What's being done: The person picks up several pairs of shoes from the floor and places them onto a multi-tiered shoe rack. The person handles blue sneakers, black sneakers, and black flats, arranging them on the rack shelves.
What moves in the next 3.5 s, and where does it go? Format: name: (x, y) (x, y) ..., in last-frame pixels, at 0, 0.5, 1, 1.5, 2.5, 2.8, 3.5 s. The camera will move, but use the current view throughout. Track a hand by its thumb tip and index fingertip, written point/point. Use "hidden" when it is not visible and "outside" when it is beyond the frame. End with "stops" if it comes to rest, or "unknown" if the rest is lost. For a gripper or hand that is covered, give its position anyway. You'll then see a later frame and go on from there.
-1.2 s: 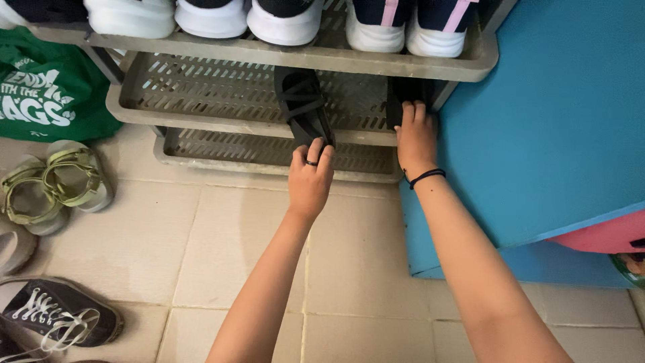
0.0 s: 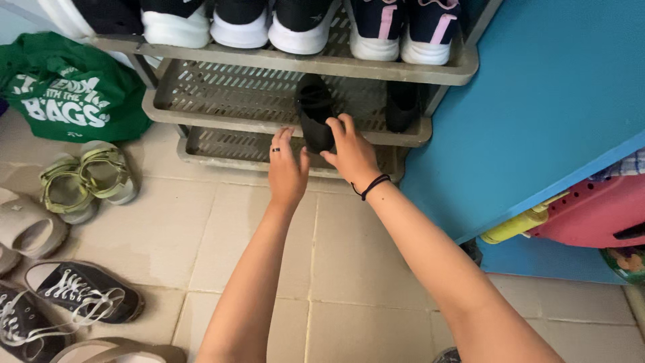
black flat shoe: (315, 111) (314, 109) (352, 103) (377, 107) (372, 110) stops
left hand: (304, 148)/(290, 128) (297, 149)/(285, 131) (308, 156)/(300, 137) (324, 165)/(318, 146) (325, 171)/(319, 152) (320, 174)/(313, 154) (291, 178)/(277, 156)
right hand: (324, 154)/(332, 123) (323, 151)/(328, 127) (357, 134)/(362, 113) (374, 133)/(383, 111) (369, 135)/(381, 118) (365, 141)/(383, 108) (332, 165)/(336, 129)

